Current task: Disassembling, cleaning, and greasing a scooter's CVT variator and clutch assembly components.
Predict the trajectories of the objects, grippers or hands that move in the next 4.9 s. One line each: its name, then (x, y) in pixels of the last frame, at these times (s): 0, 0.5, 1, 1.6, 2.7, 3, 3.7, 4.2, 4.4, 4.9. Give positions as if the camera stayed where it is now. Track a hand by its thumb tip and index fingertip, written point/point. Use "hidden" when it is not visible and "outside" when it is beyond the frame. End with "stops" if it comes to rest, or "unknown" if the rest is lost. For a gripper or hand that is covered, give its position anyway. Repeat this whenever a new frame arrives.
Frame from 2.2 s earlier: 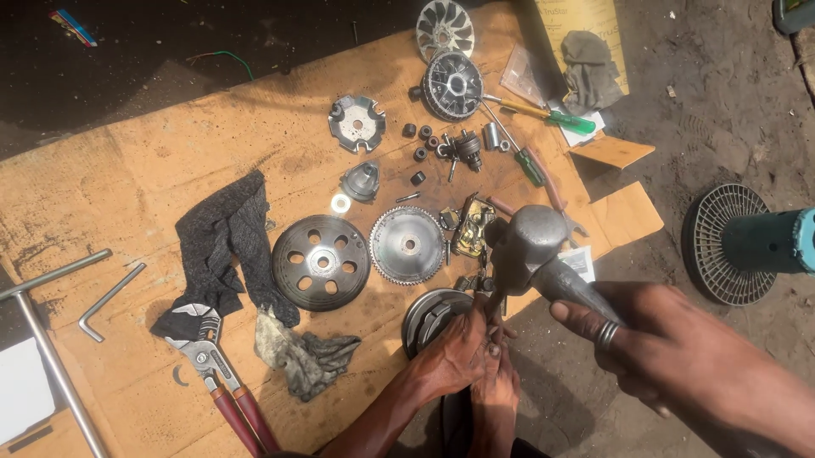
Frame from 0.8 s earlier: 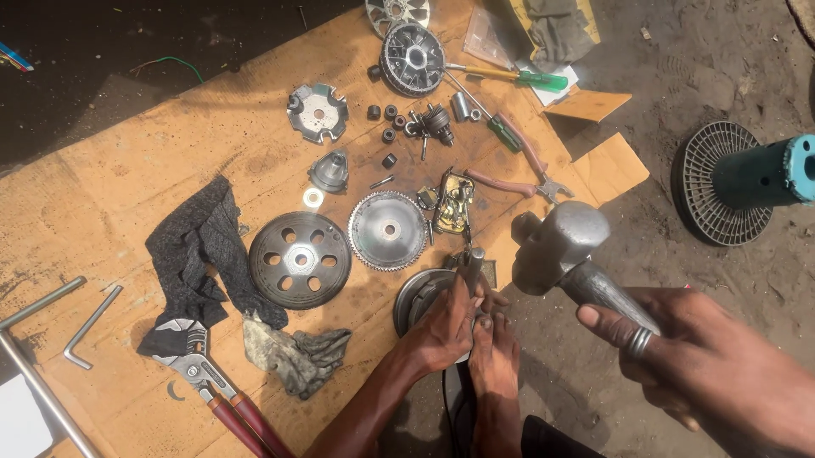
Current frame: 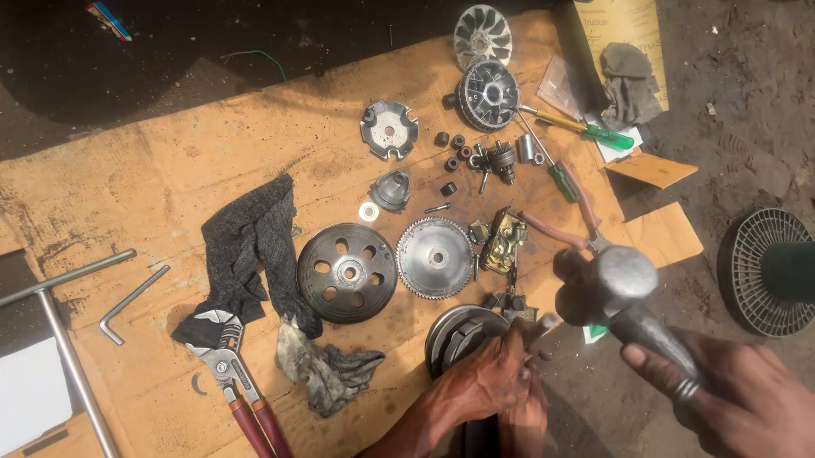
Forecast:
steel-headed hammer: (637, 324) (688, 321) (641, 343) (621, 325) (606, 315) (623, 297) (649, 313) (670, 326) (661, 333) (604, 288)
steel chisel: (532, 336) (495, 297) (506, 304) (495, 301) (506, 307) (512, 313) (543, 331) (492, 298) (502, 305) (524, 317)
left hand: (512, 349)/(516, 323) (515, 319)/(513, 330) (512, 328)/(518, 312) (512, 318)/(514, 316) (515, 328)/(506, 298) (516, 340)/(518, 318) (498, 316)/(503, 275) (511, 318)/(512, 318) (512, 326)/(517, 320) (518, 345)/(516, 301)
right hand: (628, 341)/(647, 327) (694, 359)/(724, 411) (648, 379)/(669, 408) (631, 360)/(662, 381) (628, 356)/(657, 353) (622, 338)/(661, 366) unknown

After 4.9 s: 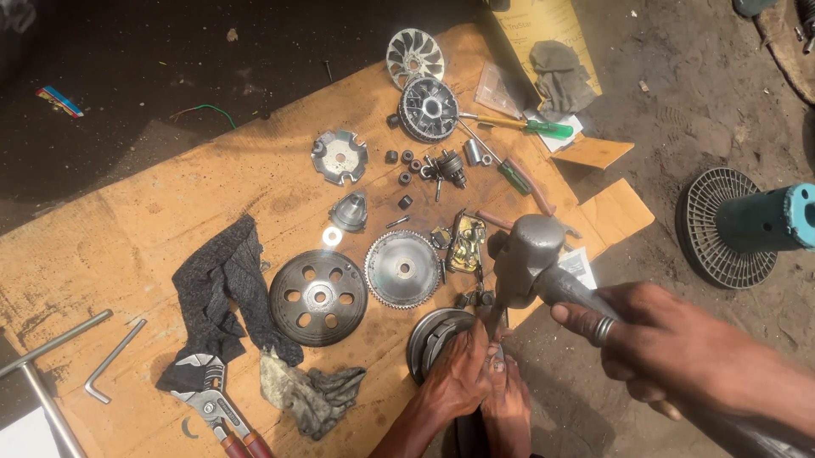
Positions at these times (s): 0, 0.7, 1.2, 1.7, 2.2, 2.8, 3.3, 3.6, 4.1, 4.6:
steel-headed hammer: (558, 286) (643, 269) (641, 401) (658, 453) (633, 453) (634, 456) (642, 456) (628, 444) (620, 437) (612, 424)
steel chisel: (494, 326) (486, 313) (405, 346) (434, 299) (411, 313) (465, 289) (435, 302) (486, 292) (495, 306) (490, 309)
round clutch and pulley assembly: (448, 349) (448, 349) (455, 362) (462, 349) (452, 346) (455, 359) (459, 354) (458, 364) (451, 357) (451, 357)
left hand: (493, 355)/(484, 311) (487, 346)/(496, 321) (452, 368)/(415, 347) (461, 362)/(432, 320) (447, 356)/(427, 317) (455, 343)/(447, 318) (444, 357)/(436, 326) (460, 348)/(466, 314) (498, 323)/(500, 323) (501, 329)/(491, 331)
right hand: (592, 320)/(607, 309) (642, 316)/(680, 359) (657, 434)/outside (531, 385)/(535, 372) (487, 382)/(487, 359) (488, 379)/(490, 353) (490, 381)/(490, 357) (482, 386)/(481, 360) (485, 381)/(494, 358) (501, 358)/(493, 336)

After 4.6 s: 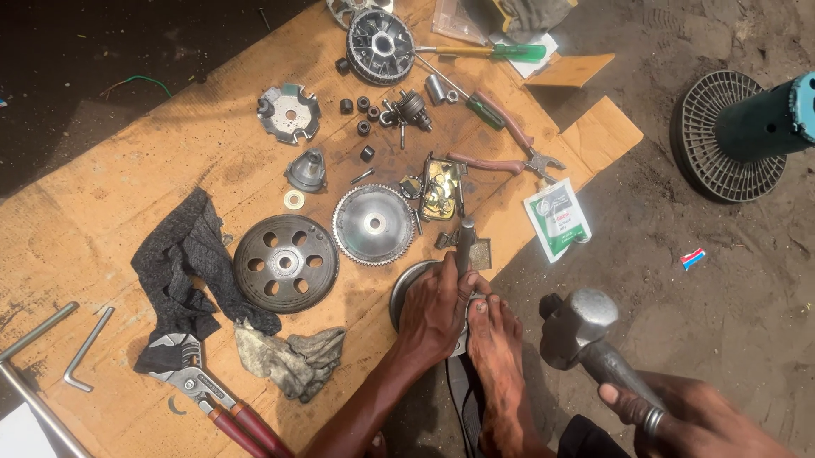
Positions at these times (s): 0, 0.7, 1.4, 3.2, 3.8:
steel-headed hammer: (601, 360) (605, 196) (620, 224) hidden hidden
steel chisel: (463, 252) (475, 267) (557, 382) (631, 331) (555, 246)
round clutch and pulley assembly: (434, 305) (434, 305) (434, 305) (430, 295) (437, 329)
left hand: (475, 271)/(469, 275) (472, 287)/(463, 255) (458, 268)/(460, 266) (433, 270)/(439, 270) (410, 297)/(421, 286)
right hand: (486, 303)/(482, 284) (502, 355)/(519, 332) (623, 275)/(654, 305) (645, 334)/(649, 333) (559, 265)/(544, 280)

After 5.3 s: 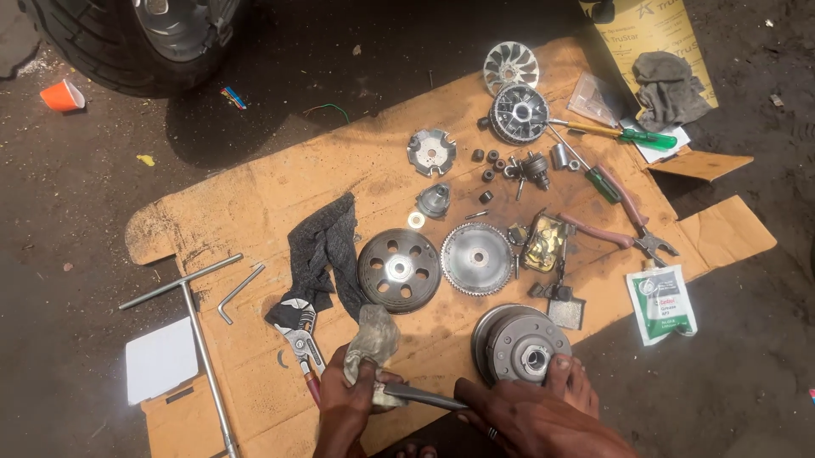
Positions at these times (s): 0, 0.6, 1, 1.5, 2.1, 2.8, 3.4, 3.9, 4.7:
steel-headed hammer: hidden hidden outside outside outside (770, 363) outside outside (719, 356)
steel chisel: (427, 397) (424, 358) (385, 358) (394, 358) (384, 339) (416, 365) (533, 315) (550, 317) (577, 332)
stained pale rag: (372, 350) (415, 350) stops
left hand: (374, 362)/(368, 345) (442, 363)/(448, 359) (406, 353)/(408, 368) (421, 359)/(421, 369) (409, 349)/(407, 353) (430, 369)/(427, 341) (551, 310)/(552, 315) (576, 325)/(570, 316) (576, 361)/(564, 333)
right hand: (497, 423)/(478, 389) (618, 406)/(603, 400) outside (554, 399)/(558, 373) (550, 405)/(561, 379) (654, 345)/(648, 358) (565, 397)/(569, 393) (573, 384)/(571, 389) (579, 386)/(584, 380)

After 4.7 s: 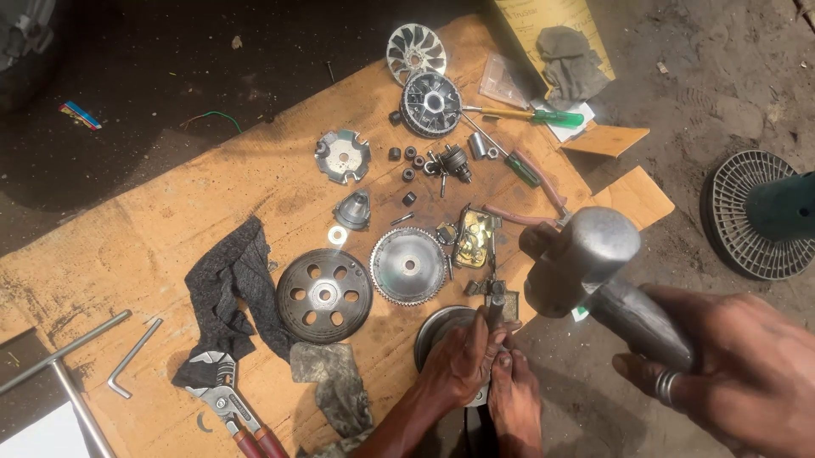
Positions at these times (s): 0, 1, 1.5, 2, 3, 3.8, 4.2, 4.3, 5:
steel-headed hammer: (611, 299) (622, 291) (651, 322) (708, 315) (631, 304) (667, 351) (658, 341) (649, 352) (650, 345)
steel chisel: (494, 312) (521, 329) (536, 345) (491, 315) (521, 326) (508, 328) (488, 306) (501, 315) (484, 299)
left hand: (497, 343)/(483, 315) (513, 348)/(498, 321) (516, 352)/(508, 324) (499, 331)/(499, 311) (501, 359)/(501, 316) (501, 350)/(497, 308) (499, 322)/(500, 284) (510, 329)/(507, 300) (496, 314)/(502, 280)
right hand: (504, 356)/(508, 345) (515, 370)/(513, 349) (608, 387)/(599, 356) (700, 404)/(714, 374) (513, 379)/(520, 358) (684, 415)/(661, 354) (687, 423)/(707, 376) (693, 425)/(694, 373) (668, 408)/(688, 374)

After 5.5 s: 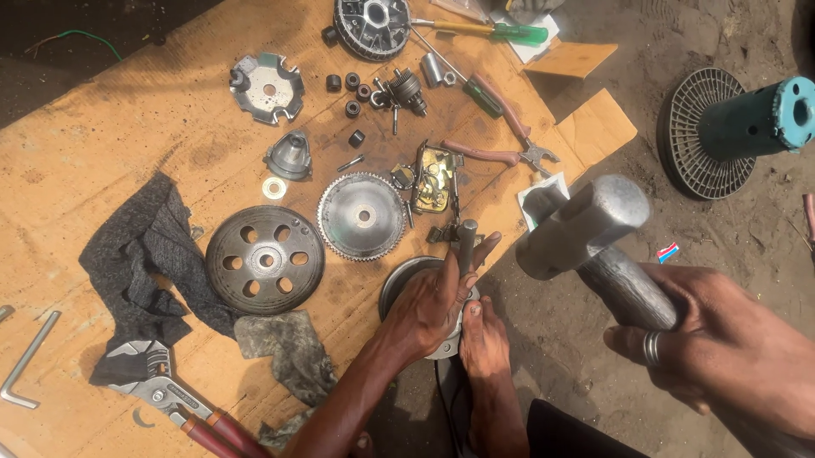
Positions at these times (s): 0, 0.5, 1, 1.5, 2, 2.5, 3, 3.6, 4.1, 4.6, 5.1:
steel-headed hammer: (607, 267) (576, 230) (605, 268) (623, 273) (631, 256) (676, 147) (581, 327) (613, 298) (620, 280) (570, 220) hidden
steel chisel: (465, 254) (480, 262) (486, 280) (452, 253) (467, 251) (483, 262) (463, 261) (453, 254) (455, 259) (474, 261) (485, 265)
left hand: (471, 278)/(460, 251) (474, 283)/(461, 268) (475, 290)/(471, 256) (462, 265)/(472, 230) (474, 272)/(471, 238) (472, 289)/(463, 263) (470, 271)/(469, 246) (463, 263)/(475, 232) (466, 271)/(477, 243) (469, 291)/(458, 255) (476, 284)/(468, 250)
right hand: (617, 340)/(628, 309) (469, 310)/(477, 288) (465, 308)/(469, 286) (468, 317)/(472, 295) (465, 315)/(477, 296) (468, 318)/(475, 296) (486, 315)/(485, 303) (635, 359)/(636, 328) (628, 349)/(634, 329) (464, 315)/(468, 294) (470, 321)/(478, 298)

